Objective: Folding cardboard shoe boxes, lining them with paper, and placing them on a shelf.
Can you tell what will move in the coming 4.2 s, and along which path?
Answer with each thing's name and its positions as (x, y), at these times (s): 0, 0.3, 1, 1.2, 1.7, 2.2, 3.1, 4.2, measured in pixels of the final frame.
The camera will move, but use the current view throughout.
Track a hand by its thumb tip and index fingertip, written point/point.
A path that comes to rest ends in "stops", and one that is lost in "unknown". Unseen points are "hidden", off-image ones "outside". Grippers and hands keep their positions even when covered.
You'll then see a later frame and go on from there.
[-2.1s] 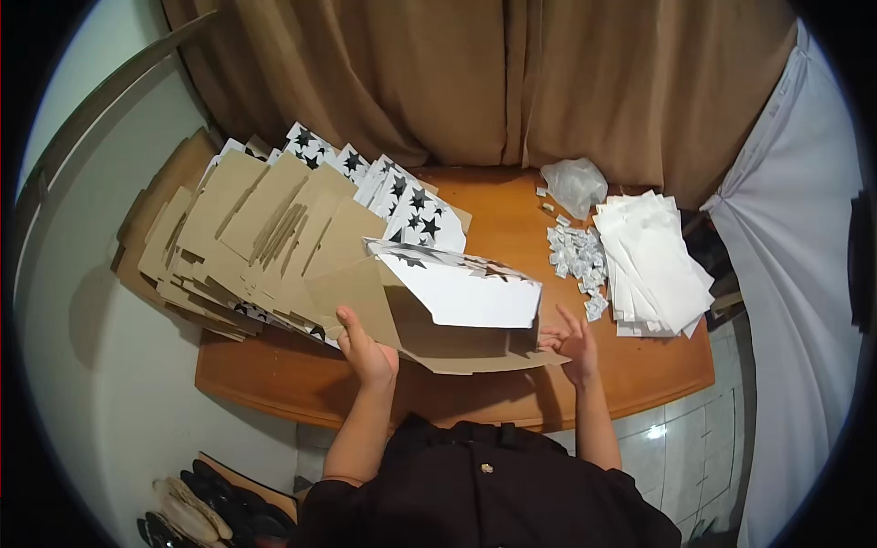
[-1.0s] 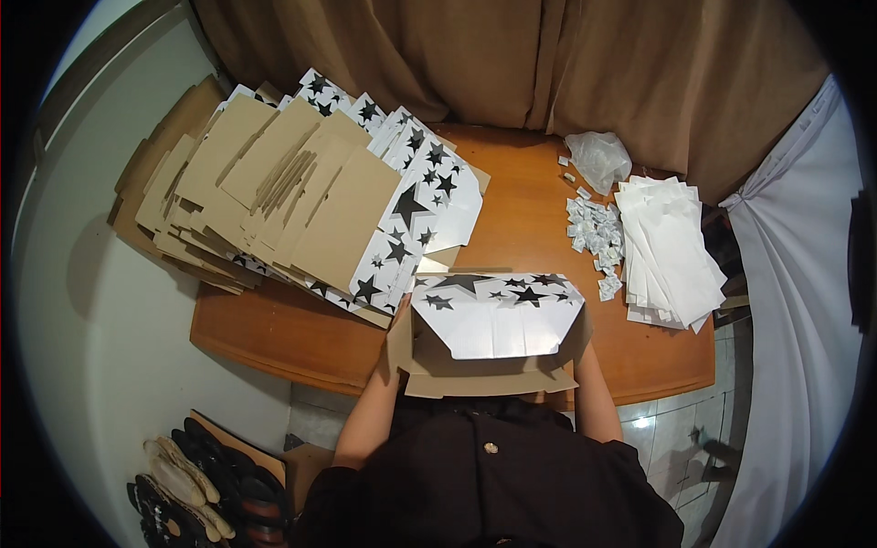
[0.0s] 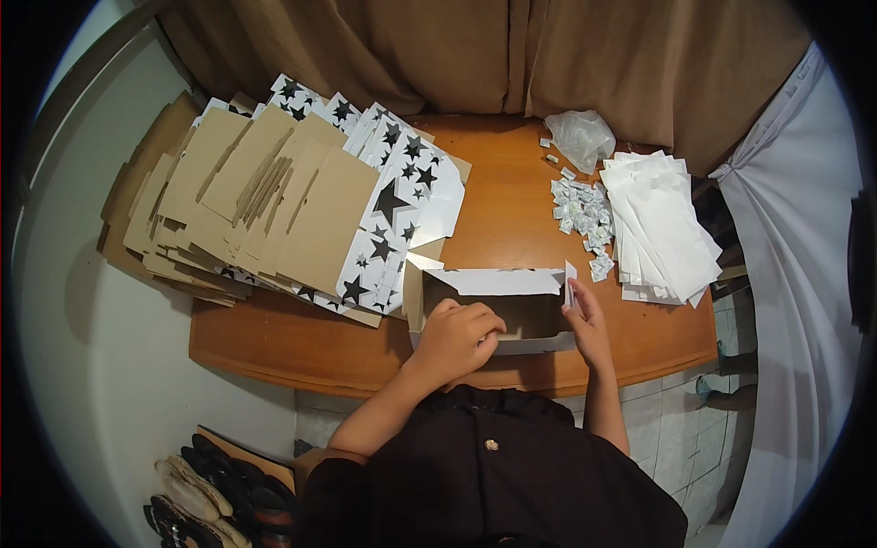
star-patterned cardboard shoe box: (491, 310) (506, 305) (494, 302) (490, 304) (494, 313) (497, 308) (488, 313) (512, 281)
left hand: (492, 334)/(499, 329) (491, 323)/(474, 272) (481, 307)/(466, 270) (486, 314)/(476, 313) (388, 315)/(380, 301) (456, 341)/(458, 313) (455, 307)/(407, 272) (422, 306)/(421, 258)
right hand: (562, 312)/(573, 279) (592, 302)/(597, 274) (549, 316)/(550, 301) (544, 322)/(545, 307) (559, 310)/(558, 298) (546, 290)/(548, 270) (528, 304)/(555, 266) (597, 305)/(600, 278)

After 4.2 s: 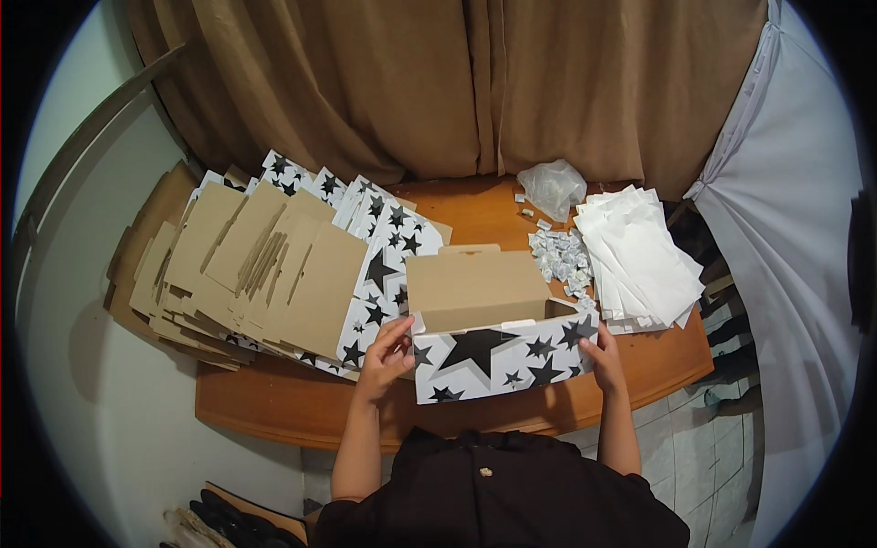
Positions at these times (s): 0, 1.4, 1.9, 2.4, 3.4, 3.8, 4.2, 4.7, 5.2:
star-patterned cardboard shoe box: (496, 333) (504, 328) (514, 317) (518, 317) (504, 319) stops
white lining paper sheet: (644, 258) (644, 258) (645, 265) (652, 265) (502, 336) (514, 335) (513, 338) (512, 360) (512, 356)
left hand: (414, 363)/(410, 321) (461, 395)/(453, 377) (497, 364)/(485, 336) (565, 334)/(554, 310) (451, 389)/(446, 396) (462, 388)/(446, 384) (513, 353)/(526, 336) (513, 359)/(516, 336) (517, 352)/(516, 352)
right hand: (580, 345)/(581, 319) (577, 354)/(579, 337) (651, 338)/(652, 332) (632, 324)/(636, 315) (559, 357)/(567, 327) (548, 374)/(545, 345) (543, 384)/(535, 356) (547, 387)/(540, 357) (564, 387)/(553, 376)

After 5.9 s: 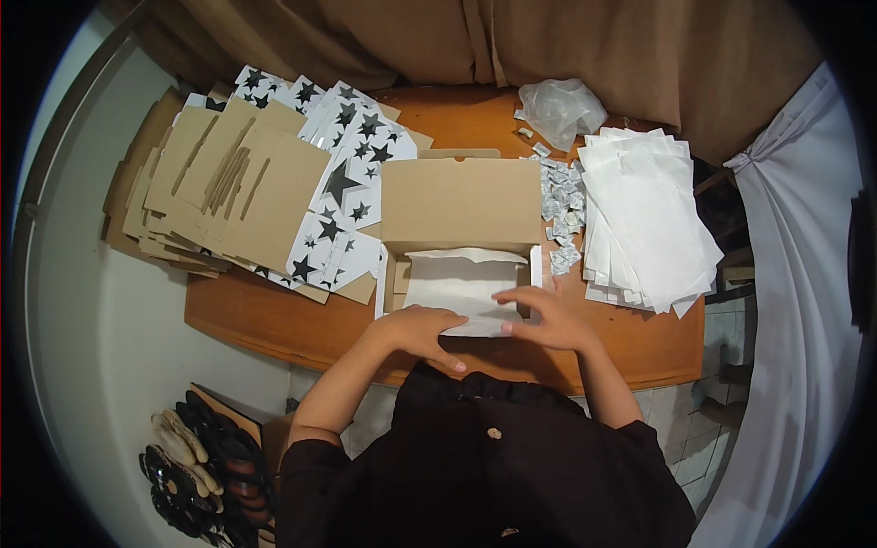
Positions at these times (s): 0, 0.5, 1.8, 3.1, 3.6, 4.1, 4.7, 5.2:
white lining paper sheet: (462, 290) (467, 285) (482, 284) (476, 283) (473, 284) (463, 281) stops
left hand: (459, 367)/(463, 321) (446, 333)/(447, 325) (472, 270)/(478, 241) (456, 286)/(471, 255) (450, 291)/(464, 244) (443, 262)/(451, 248) (444, 279)/(440, 279) (440, 300)/(434, 297)
right hand: (506, 327)/(499, 307) (459, 302)/(462, 302) (559, 283)/(571, 276) (554, 285)/(557, 273) (560, 270)/(559, 259) (483, 293)/(473, 289) (499, 294)/(486, 286) (499, 301)/(487, 298)

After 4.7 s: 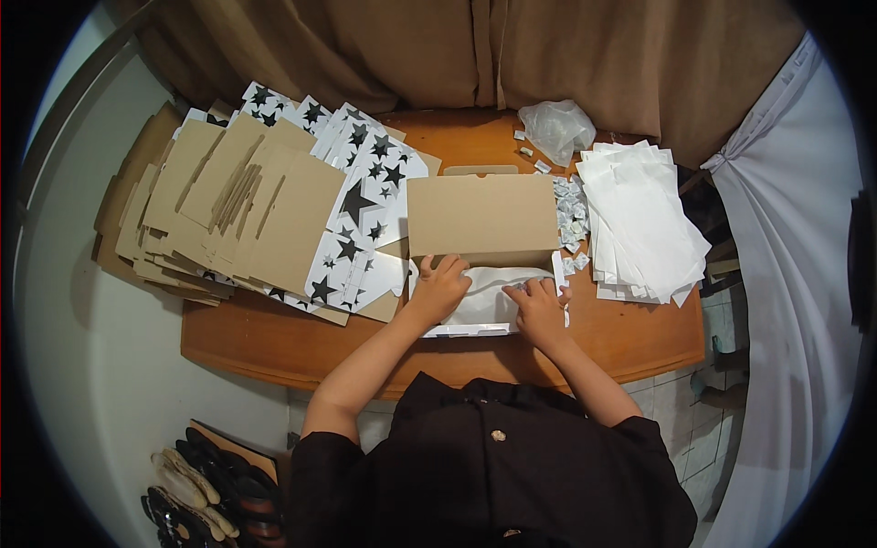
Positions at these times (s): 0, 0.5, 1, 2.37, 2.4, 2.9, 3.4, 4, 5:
star-patterned cardboard shoe box: (485, 260) (485, 260) (485, 260) (485, 288) (485, 288) (474, 289) (474, 289) (476, 292) (483, 291)
left hand: (465, 293)/(462, 293) (463, 313)/(457, 311) (457, 303)/(455, 295) (466, 343)/(462, 334) (472, 343)/(470, 334) (462, 344)/(462, 342) (436, 331)/(429, 312) (433, 333)/(433, 316) (447, 335)/(449, 324)
right hand: (522, 300)/(508, 295) (521, 308)/(509, 307) (501, 291)/(506, 266) (534, 315)/(578, 269) (531, 320)/(575, 271) (515, 338)/(529, 312) (520, 335)/(530, 311) (511, 345)/(514, 329) (515, 336)/(513, 328)

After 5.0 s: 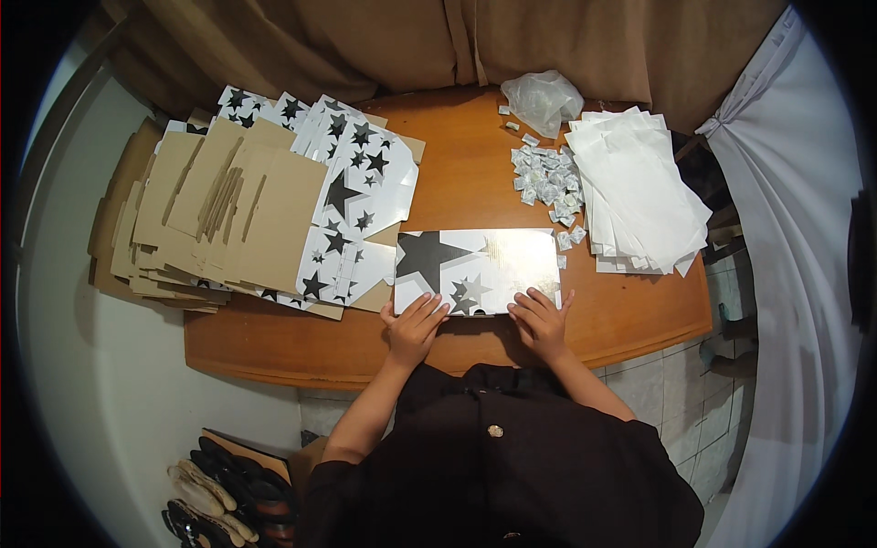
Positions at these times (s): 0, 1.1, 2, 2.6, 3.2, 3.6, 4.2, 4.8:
star-patterned cardboard shoe box: (477, 273) (490, 264) (486, 264) (468, 290) (449, 343) (346, 540) hidden hidden
left hand: (444, 321)/(445, 309) (480, 309)/(484, 295) (476, 310)/(478, 298) (459, 346)/(434, 325) (453, 410)/(391, 361) outside unknown
right hand: (514, 317)/(511, 308) (506, 322)/(499, 315) (505, 303)/(512, 288) (539, 300)/(539, 277) (532, 404)/(521, 333) (453, 537)/(411, 525) outside unknown

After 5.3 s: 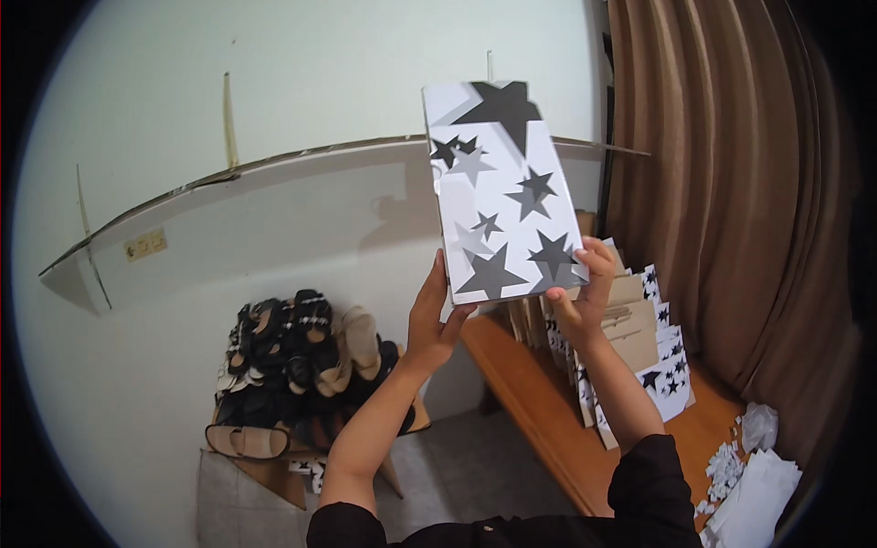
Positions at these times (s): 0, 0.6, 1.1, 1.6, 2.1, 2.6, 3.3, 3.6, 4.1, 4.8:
star-patterned cardboard shoe box: (500, 192) (535, 137) (541, 110) (544, 111) (592, 123) (599, 130) stops
flat star-patterned shoe box blank: (647, 373) (647, 373) (647, 373) (647, 373) (647, 373) (647, 373) (647, 373) (647, 373) (631, 394) (654, 396)
left hand: (471, 308)/(442, 255) (497, 177)/(476, 136) (487, 158)/(491, 126) (477, 163)/(481, 134) (512, 171)/(514, 147) (548, 193)/(555, 175) (556, 277)/(555, 258) (578, 372)/(587, 353) (580, 413)/(603, 394) (626, 423)/(641, 418)
right hand: (545, 293)/(580, 252) (542, 180)/(594, 148) (564, 121)/(583, 99) (531, 131)/(529, 110) (612, 145)/(614, 128) (624, 143)/(630, 138) (648, 242)/(650, 241) (616, 358)/(623, 354) (583, 440)/(613, 428) (640, 461)/(650, 458)

